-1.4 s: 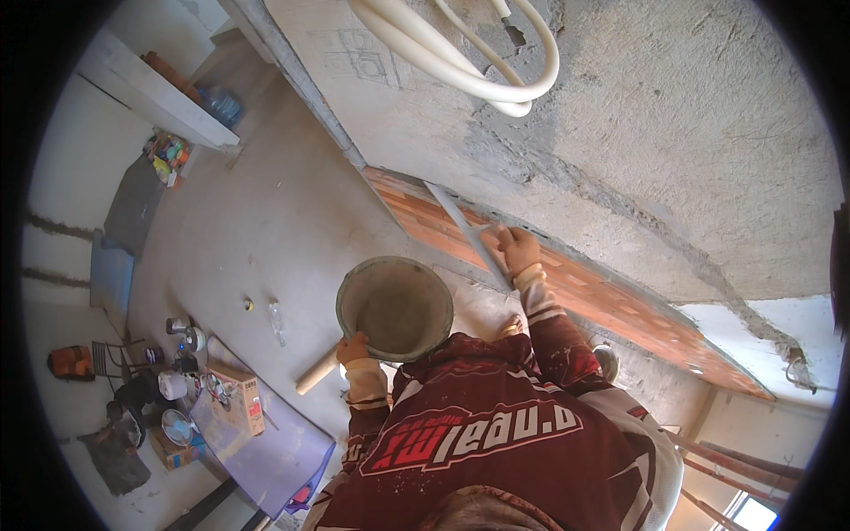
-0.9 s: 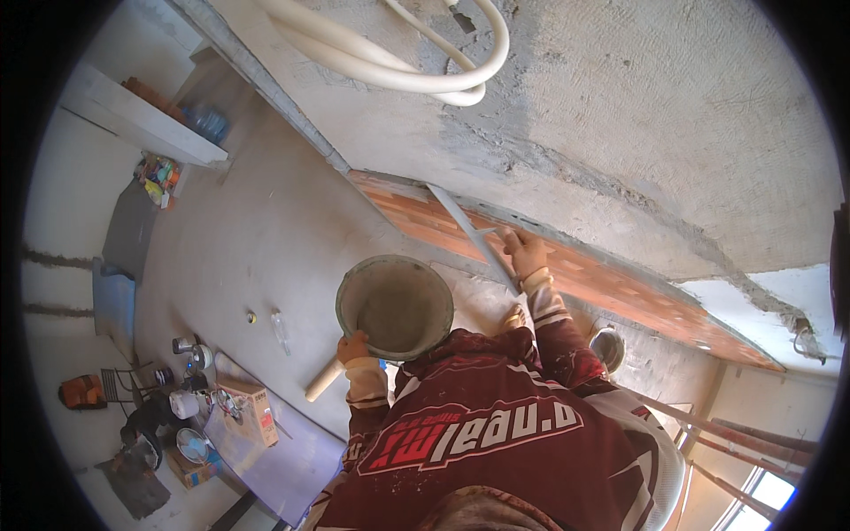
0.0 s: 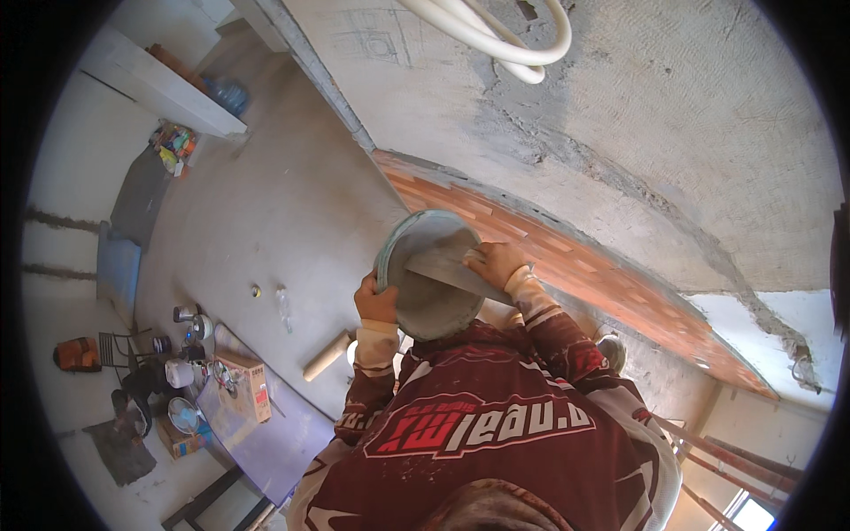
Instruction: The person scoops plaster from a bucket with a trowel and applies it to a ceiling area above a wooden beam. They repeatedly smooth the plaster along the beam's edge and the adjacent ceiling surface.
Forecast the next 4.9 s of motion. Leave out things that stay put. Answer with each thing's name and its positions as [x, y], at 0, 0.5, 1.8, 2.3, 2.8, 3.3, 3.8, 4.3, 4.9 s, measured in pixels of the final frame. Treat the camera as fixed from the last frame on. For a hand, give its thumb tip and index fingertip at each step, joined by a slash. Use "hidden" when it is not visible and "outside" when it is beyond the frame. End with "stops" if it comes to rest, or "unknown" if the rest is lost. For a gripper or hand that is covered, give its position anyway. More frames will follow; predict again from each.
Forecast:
green plaster bucket: [429, 273] [430, 275] [407, 282] [409, 283] [409, 286] [410, 287] [421, 277] [426, 276] [436, 272]
flat steel trowel: [460, 273] [470, 285] [481, 215] [480, 221] [456, 217] [526, 246] [496, 239] [568, 271] [480, 286]
left hand: [390, 286]/[381, 267] [397, 284]/[389, 290] [371, 304]/[368, 305] [370, 305]/[368, 307] [371, 306]/[368, 309] [372, 307]/[370, 309] [380, 292]/[375, 295] [382, 288]/[381, 291] [396, 280]/[388, 261]
right hand: [467, 263]/[478, 253] [489, 281]/[494, 264] [507, 203]/[514, 207] [506, 205]/[514, 213] [485, 205]/[487, 210] [564, 246]/[557, 252] [532, 239]/[533, 240] [600, 268]/[598, 271] [494, 270]/[503, 269]

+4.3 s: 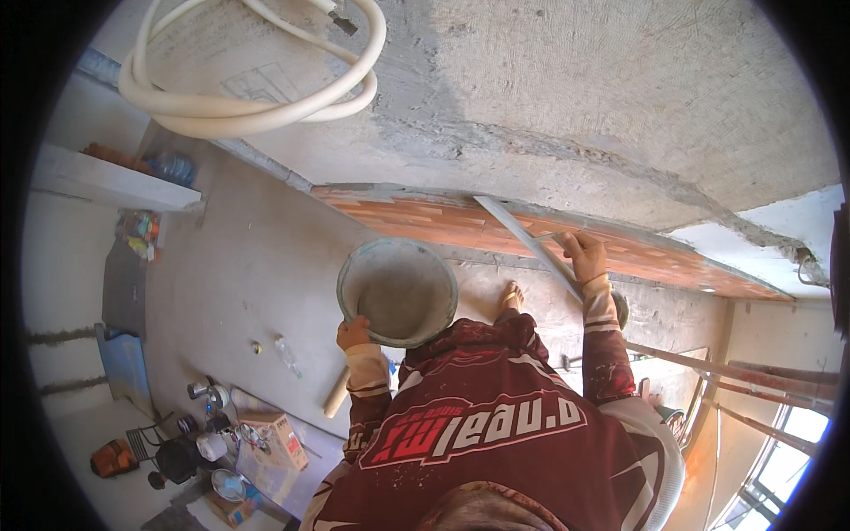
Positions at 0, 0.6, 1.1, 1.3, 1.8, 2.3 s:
green plaster bucket: [397, 292] [403, 286] [407, 282] [411, 281] [396, 294] [392, 299]
flat steel trowel: [533, 247] [449, 288] [444, 274] [457, 261] [432, 225] [435, 224]
left hand: [359, 316]/[359, 319] [366, 307]/[355, 290] [369, 301]/[366, 293] [372, 304]/[369, 300] [361, 319]/[358, 318] [359, 326]/[356, 327]
right hand: [565, 235]/[564, 237] [458, 269]/[467, 264] [470, 272]/[473, 253] [487, 265]/[492, 246] [450, 212]/[463, 205] [453, 206]/[465, 205]

